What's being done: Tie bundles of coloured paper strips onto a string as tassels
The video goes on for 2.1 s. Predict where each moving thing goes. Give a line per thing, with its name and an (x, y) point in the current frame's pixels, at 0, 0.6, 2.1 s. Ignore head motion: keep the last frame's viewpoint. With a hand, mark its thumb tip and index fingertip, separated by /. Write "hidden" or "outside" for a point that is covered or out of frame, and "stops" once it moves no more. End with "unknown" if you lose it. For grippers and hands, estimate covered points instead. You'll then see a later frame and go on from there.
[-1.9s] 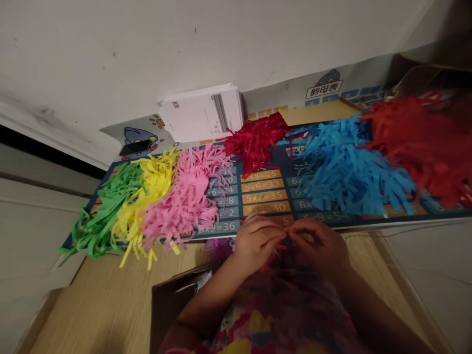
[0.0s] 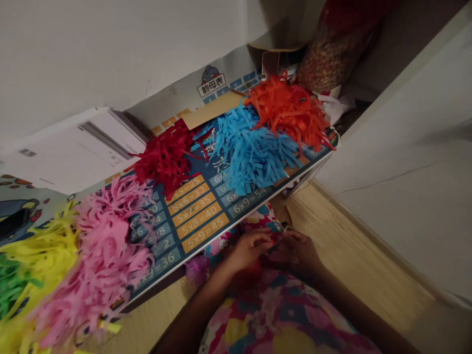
red-orange paper tassel: (252, 267) (247, 275) (244, 274)
white string: (276, 246) (285, 243) (260, 229)
left hand: (272, 244)/(274, 247) (261, 248)/(263, 253) (249, 251)/(253, 245)

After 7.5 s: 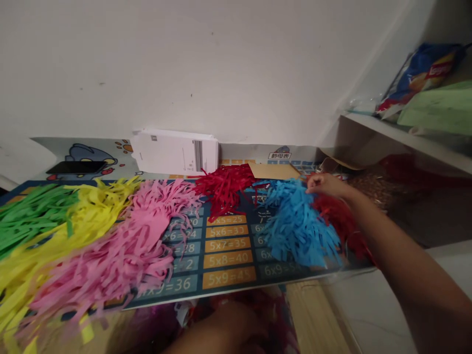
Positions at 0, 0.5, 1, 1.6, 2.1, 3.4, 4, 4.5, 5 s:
blue fringed paper bundle: (296, 213) (296, 213) (307, 203) (302, 203) (303, 203) (353, 169) (202, 228) (199, 244) (233, 242)
left hand: outside (296, 221)/(296, 217) (302, 198)/(299, 194) (312, 195)/(297, 197) (312, 196)/(297, 200) (333, 190)/(325, 168) (171, 251)/(192, 219) (181, 251)/(196, 235) (205, 257)/(219, 246)
right hand: (304, 192)/(310, 191) (314, 191)/(322, 189) (313, 195)/(320, 193) (303, 200)/(305, 197) (307, 201)/(312, 202) (376, 141)/(369, 139) (225, 243)/(214, 247) (187, 289)/(168, 278) (262, 250)/(260, 243)

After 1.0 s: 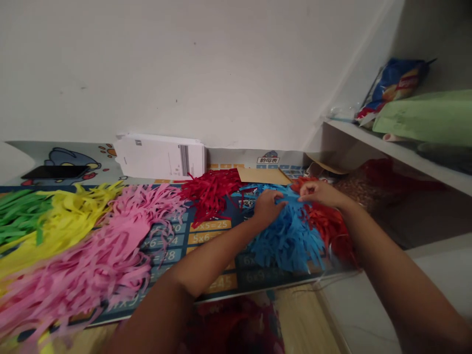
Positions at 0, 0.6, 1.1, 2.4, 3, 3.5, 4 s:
blue fringed paper bundle: (291, 207) (286, 207) (287, 208) (327, 175) (170, 236) (177, 252) (214, 249)
left hand: (285, 203)/(283, 198) (294, 199)/(281, 201) (294, 200)/(281, 204) (310, 195)/(302, 174) (129, 262)/(151, 228) (155, 260)/(172, 243) (182, 266)/(197, 253)
right hand: (296, 199)/(303, 197) (286, 205)/(289, 202) (289, 206)/(295, 207) (345, 148)/(340, 145) (192, 252)/(182, 256) (159, 302)/(139, 290) (242, 256)/(240, 250)

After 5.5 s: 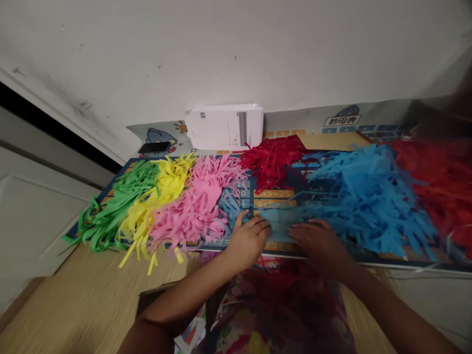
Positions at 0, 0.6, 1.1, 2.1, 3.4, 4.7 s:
left hand: (266, 237)/(272, 232) (269, 231)/(278, 222) (272, 235)/(277, 233) (267, 217)/(265, 217) (262, 228)/(272, 220) (251, 209)/(261, 203)
right hand: (299, 237)/(288, 236) (298, 232)/(289, 233) (296, 233)/(291, 234) (286, 216)/(292, 222) (299, 221)/(294, 222) (298, 225)/(288, 224)

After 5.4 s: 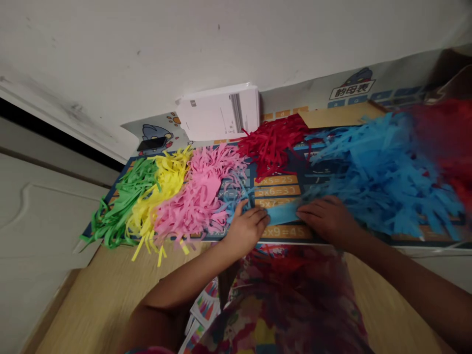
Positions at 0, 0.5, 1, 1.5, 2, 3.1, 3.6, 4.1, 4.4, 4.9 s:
left hand: (266, 223)/(271, 220) (263, 220)/(263, 221) (263, 213)/(259, 216) (270, 220)/(270, 218) (265, 215)/(267, 215) (259, 210)/(258, 209) (274, 213)/(272, 212) (265, 218)/(270, 216) (264, 217)/(266, 217) (265, 214)/(263, 216)
right hand: (305, 215)/(297, 217) (297, 211)/(299, 214) (293, 204)/(302, 212) (290, 215)/(291, 217) (287, 212)/(288, 215) (297, 209)/(300, 208) (282, 206)/(285, 209) (297, 212)/(291, 214) (300, 211)/(299, 215) (299, 209)/(301, 212)

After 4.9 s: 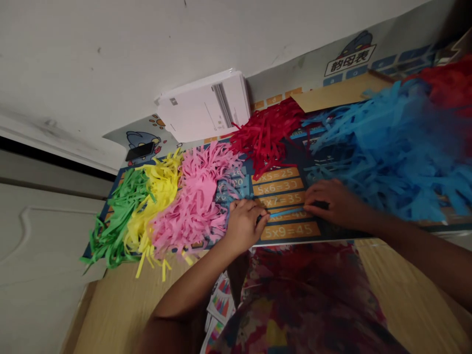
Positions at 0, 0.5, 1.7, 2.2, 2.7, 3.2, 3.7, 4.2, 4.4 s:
blue fringed paper bundle: (285, 213) (285, 212) (295, 300) (276, 251) (276, 246) (264, 270) (255, 277) (271, 260) (277, 257)
left hand: (268, 215)/(266, 217) (278, 219)/(281, 216) (303, 266)/(309, 264) (281, 250)/(279, 247) (278, 247)/(283, 244) (276, 249)/(277, 246) (254, 232)/(257, 236) (280, 231)/(284, 234) (290, 236)/(294, 236)
right hand: (304, 204)/(306, 208) (294, 209)/(295, 215) (305, 265)/(308, 252) (284, 239)/(290, 239) (290, 240)/(297, 239) (284, 227)/(285, 234) (286, 157)/(284, 160) (290, 225)/(291, 226) (297, 232)/(297, 236)

